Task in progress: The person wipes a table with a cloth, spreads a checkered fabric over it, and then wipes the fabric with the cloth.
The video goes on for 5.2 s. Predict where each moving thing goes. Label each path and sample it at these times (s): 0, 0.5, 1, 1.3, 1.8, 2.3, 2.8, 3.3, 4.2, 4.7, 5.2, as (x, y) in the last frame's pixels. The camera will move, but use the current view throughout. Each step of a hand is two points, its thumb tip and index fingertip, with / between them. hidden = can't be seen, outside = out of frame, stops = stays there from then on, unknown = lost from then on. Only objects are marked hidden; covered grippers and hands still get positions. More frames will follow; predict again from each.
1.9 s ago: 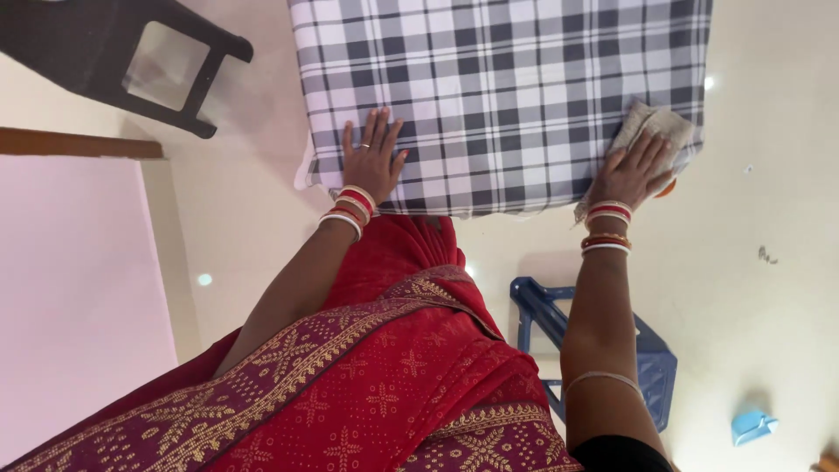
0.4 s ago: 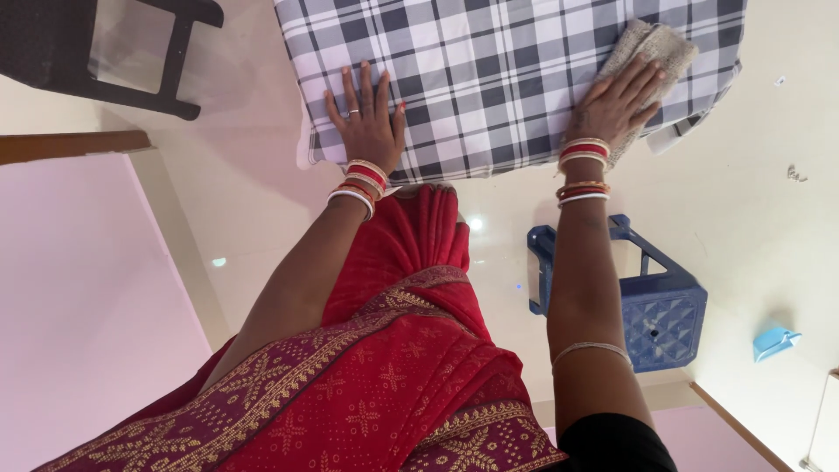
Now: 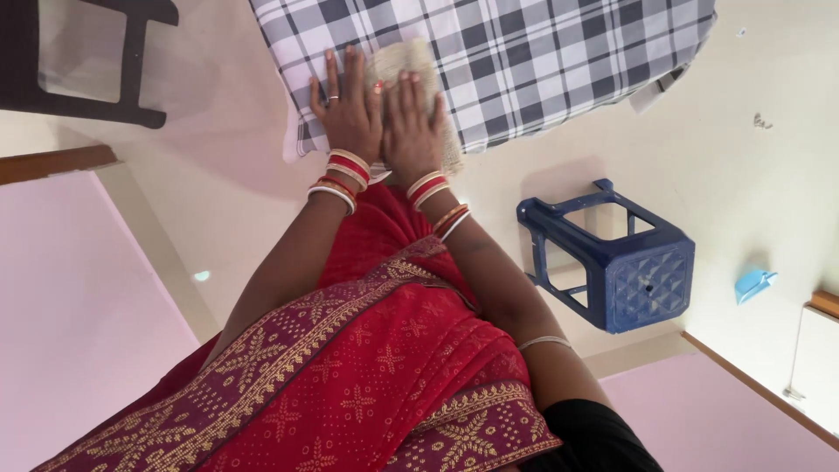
beige wiping cloth: (410, 94) (467, 39) outside outside outside outside outside outside outside (458, 102) (657, 3)
left hand: (373, 90)/(357, 53) (368, 90)/(339, 53) (358, 96)/(325, 62) (358, 98)/(325, 64) (358, 95)/(325, 61) (359, 83)/(327, 47) (354, 86)/(311, 79) (353, 94)/(313, 82) (347, 87)/(308, 81) (351, 84)/(313, 74) (355, 86)/(316, 78)
right hand: (387, 123)/(395, 81) (456, 42)/(465, 0) outside outside outside outside outside (552, 0)/outside outside (453, 120)/(445, 78) (638, 2)/outside

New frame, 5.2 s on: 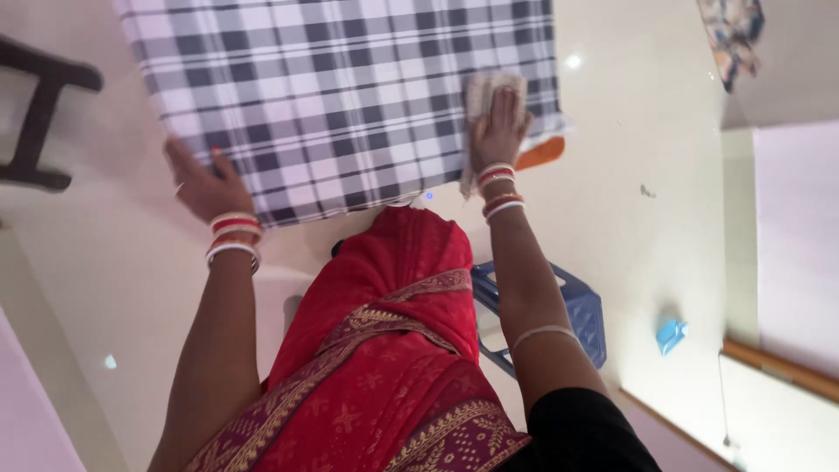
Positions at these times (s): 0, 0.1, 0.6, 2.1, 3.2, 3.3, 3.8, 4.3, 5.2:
beige wiping cloth: (494, 121) (492, 121) (452, 108) (503, 71) outside outside outside outside outside
left hand: (213, 149)/(169, 136) (210, 149)/(167, 135) (203, 147)/(160, 134) (213, 157)/(173, 137) (214, 162)/(175, 143) (213, 164)/(174, 145) (222, 188)/(182, 167) (211, 202)/(177, 185) (281, 0)/outside
right hand: (479, 118)/(497, 87) (481, 117)/(500, 87) (430, 99)/(456, 70) (491, 55)/(515, 37) outside outside outside outside outside

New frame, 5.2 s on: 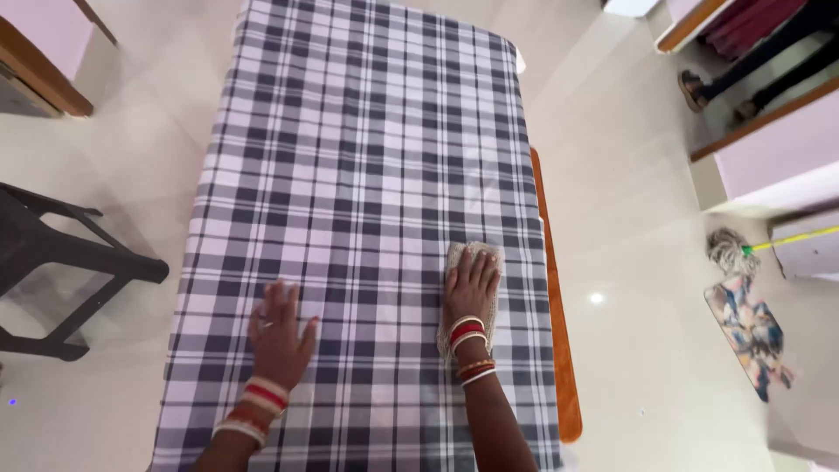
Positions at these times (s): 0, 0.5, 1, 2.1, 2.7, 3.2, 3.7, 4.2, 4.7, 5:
beige wiping cloth: (472, 291) (475, 186) (407, 175) (504, 381) (508, 391) (510, 387) (436, 377) (379, 364) (507, 385) (511, 414)
left hand: (312, 322)/(289, 288) (379, 174)/(364, 150) (368, 174)/(360, 152) (431, 346)/(422, 308) (428, 352)/(416, 316) (425, 348)/(418, 314) (379, 354)/(374, 322) (344, 364)/(333, 336) (345, 368)/(336, 339) (344, 374)/(336, 341)
right hand: (453, 269)/(469, 245) (456, 168)/(473, 149) (390, 160)/(396, 140) (496, 356)/(518, 338) (496, 366)/(518, 348) (494, 363)/(516, 344) (416, 370)/(420, 338) (352, 358)/(354, 326) (491, 364)/(504, 338) (494, 387)/(519, 369)

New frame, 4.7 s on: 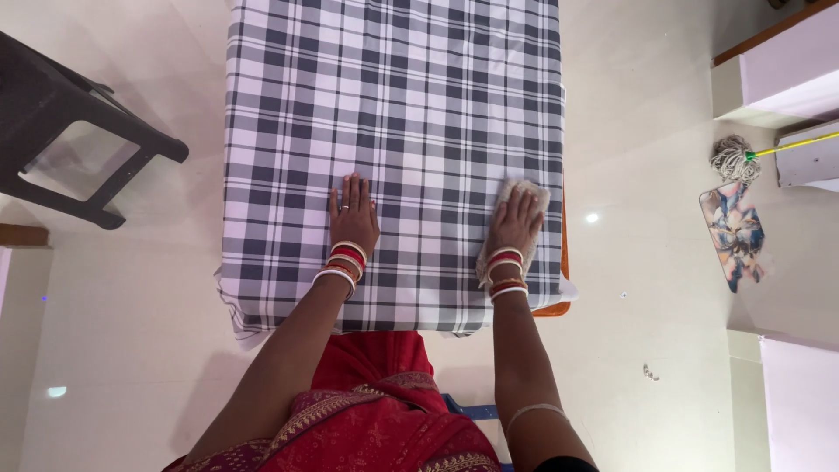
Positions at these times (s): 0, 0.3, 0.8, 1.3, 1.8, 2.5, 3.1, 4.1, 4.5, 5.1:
beige wiping cloth: (515, 226) (517, 250) (347, 249) (528, 281) (392, 285) (463, 255) (332, 218) (307, 269) (303, 260) (304, 263)
left hand: (372, 204)/(363, 179) (371, 211)/(363, 183) (308, 247)/(300, 222) (308, 254)/(301, 228) (307, 251)/(301, 226) (295, 253)/(302, 231) (260, 234)/(272, 200) (233, 250)/(266, 232) (215, 240)/(257, 229) (281, 56)/(304, 50)
right hand: (502, 207)/(516, 186) (504, 226)/(527, 214) (324, 248)/(326, 219) (518, 263)/(538, 249) (368, 275)/(383, 246) (451, 238)/(473, 221) (312, 201)/(330, 178) (301, 250)/(332, 242) (296, 242)/(326, 236) (299, 247)/(333, 246)

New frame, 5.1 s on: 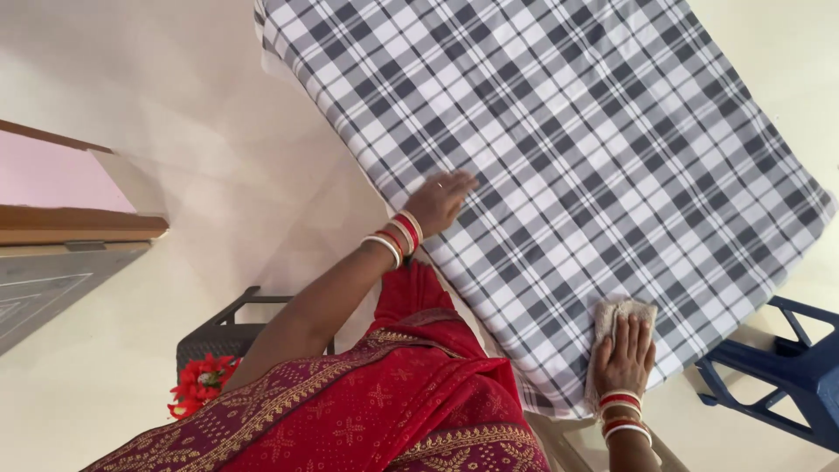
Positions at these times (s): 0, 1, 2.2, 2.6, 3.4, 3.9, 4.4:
beige wiping cloth: (623, 346) (420, 132) (447, 8) (508, 54) outside outside (615, 65)
left hand: (459, 203)/(473, 183) (386, 89)/(379, 94) outside stops
right hand: (607, 338)/(623, 314) (410, 126)/(421, 102) outside (500, 36)/(532, 23) outside outside (616, 43)/(645, 44)

